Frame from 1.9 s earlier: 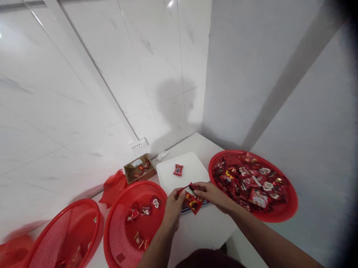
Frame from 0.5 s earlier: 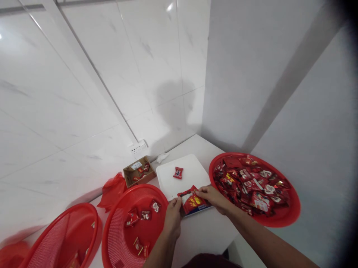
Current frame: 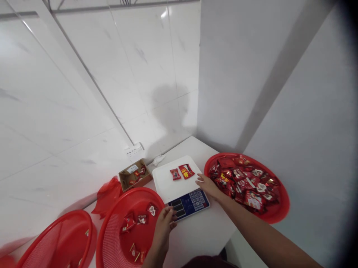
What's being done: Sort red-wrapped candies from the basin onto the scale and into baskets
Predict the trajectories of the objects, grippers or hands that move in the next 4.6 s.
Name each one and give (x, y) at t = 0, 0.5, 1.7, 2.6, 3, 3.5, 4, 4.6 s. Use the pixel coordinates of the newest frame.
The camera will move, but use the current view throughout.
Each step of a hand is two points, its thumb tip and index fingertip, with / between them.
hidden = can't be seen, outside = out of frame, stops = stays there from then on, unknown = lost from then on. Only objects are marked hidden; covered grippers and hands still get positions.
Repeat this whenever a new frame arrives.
narrow dark red candy: hidden hidden (198, 182) (184, 183) stops
small red candy: hidden hidden (199, 194) (183, 226) (185, 215) (181, 206) (178, 194) (176, 184)
left hand: (173, 208)/(172, 208) (174, 216)/(174, 216) (187, 206)/(185, 201) (185, 220)/(185, 218) (183, 212)/(184, 216) (179, 205)/(178, 208) (173, 211)/(171, 208) (176, 220)/(174, 218)
right hand: (196, 180)/(195, 175) (216, 186)/(219, 175) (197, 181)/(195, 182) (181, 212)/(180, 217) (185, 208)/(190, 211) (182, 200)/(187, 204) (182, 193)/(183, 195) (178, 194)/(173, 186)

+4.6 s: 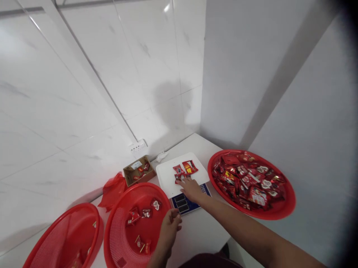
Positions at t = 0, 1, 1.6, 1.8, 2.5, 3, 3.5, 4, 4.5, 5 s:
red candy with round white logo: hidden hidden hidden (229, 180) (198, 189) (200, 177) stops
dark red candy with white print: hidden hidden hidden hidden (182, 211) (189, 217) (206, 202) hidden hidden hidden
left hand: (180, 214)/(178, 212) (183, 216)/(182, 214) (186, 215)/(184, 214) (191, 212)/(189, 211) (180, 208)/(183, 208) (188, 210)/(188, 208) (193, 209)/(191, 209) (190, 209)/(188, 209) (185, 211)/(184, 211) (188, 212)/(186, 211)
right hand: (182, 189)/(177, 182) (234, 188)/(236, 180) (239, 178)/(238, 175) (230, 178)/(228, 175) (196, 187)/(195, 181) (188, 203)/(188, 208) (207, 195)/(206, 200) (223, 189)/(219, 182) (234, 179)/(231, 175) (236, 175)/(241, 183)

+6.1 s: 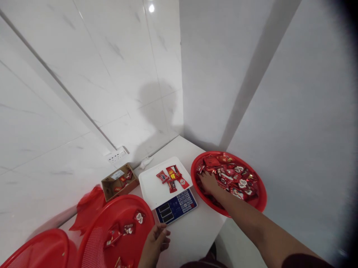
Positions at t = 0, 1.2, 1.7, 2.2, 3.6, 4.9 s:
red candy with white emblem: hidden (182, 218) (173, 216) (173, 206) (159, 190) (159, 190)
red and white candy packet: hidden hidden hidden hidden (215, 175) (175, 245)
left hand: (166, 227)/(166, 227) (172, 211)/(174, 210) (165, 216)/(164, 222) (159, 219)/(158, 217) (164, 231)/(164, 230) (171, 238)/(169, 250)
right hand: (202, 184)/(198, 176) (176, 213)/(177, 215) (174, 213)/(178, 216) (172, 205)/(175, 207) (217, 176)/(218, 177) (172, 238)/(175, 245)

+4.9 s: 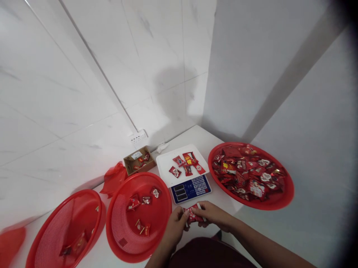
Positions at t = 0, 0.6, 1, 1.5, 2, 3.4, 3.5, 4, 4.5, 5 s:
red and white candy packet: (193, 214) (192, 215) (218, 182) (221, 178) hidden hidden hidden hidden hidden hidden
red plastic mesh basket: (139, 217) (139, 217) (139, 217) (139, 217) (142, 237) (154, 195) stops
left hand: (189, 209)/(186, 218) (189, 209)/(187, 217) (185, 211)/(184, 214) (164, 220)/(158, 213) (137, 243)/(124, 236) (163, 211)/(158, 200) (163, 210)/(158, 200) (166, 205)/(161, 195) (168, 208)/(162, 197) (166, 210)/(161, 200)
right hand: (191, 208)/(193, 215) (191, 210)/(194, 219) (216, 180)/(219, 187) (217, 180)/(217, 172) (207, 178)/(205, 173) unknown

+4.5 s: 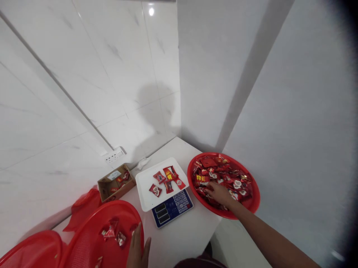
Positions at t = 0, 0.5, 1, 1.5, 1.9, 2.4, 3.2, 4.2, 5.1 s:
red and gold candy: hidden hidden hidden hidden hidden hidden (173, 212) (175, 220) (179, 223)
left hand: (146, 239)/(140, 226) (144, 243)/(139, 229) (146, 242)/(142, 229) (146, 242)/(140, 228) (148, 241)/(143, 227) (150, 239)/(146, 227) (170, 213)/(171, 211) (167, 213)/(169, 222) (170, 217)/(171, 231)
right hand: (207, 189)/(206, 188) (205, 187)/(203, 182) (207, 185)/(203, 183) (198, 177)/(197, 171) (198, 181)/(196, 179) (203, 179)/(200, 178) (179, 208)/(176, 210) (175, 218)/(175, 221) (179, 217)/(180, 222)

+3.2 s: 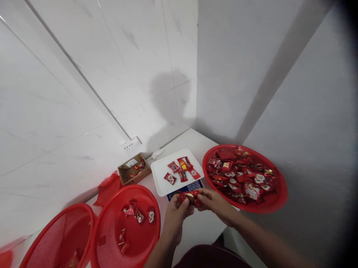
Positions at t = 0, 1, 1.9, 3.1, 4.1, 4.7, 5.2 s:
red and gold candy: (190, 197) (192, 205) (196, 208) hidden hidden hidden hidden
left hand: (188, 198)/(188, 196) (184, 197)/(186, 206) (187, 201)/(188, 214) (187, 214)/(188, 218) (189, 217)/(189, 220) (188, 215)/(188, 219) (186, 212)/(186, 216)
right hand: (197, 195)/(192, 196) (192, 203)/(192, 206) (197, 203)/(197, 208) unknown

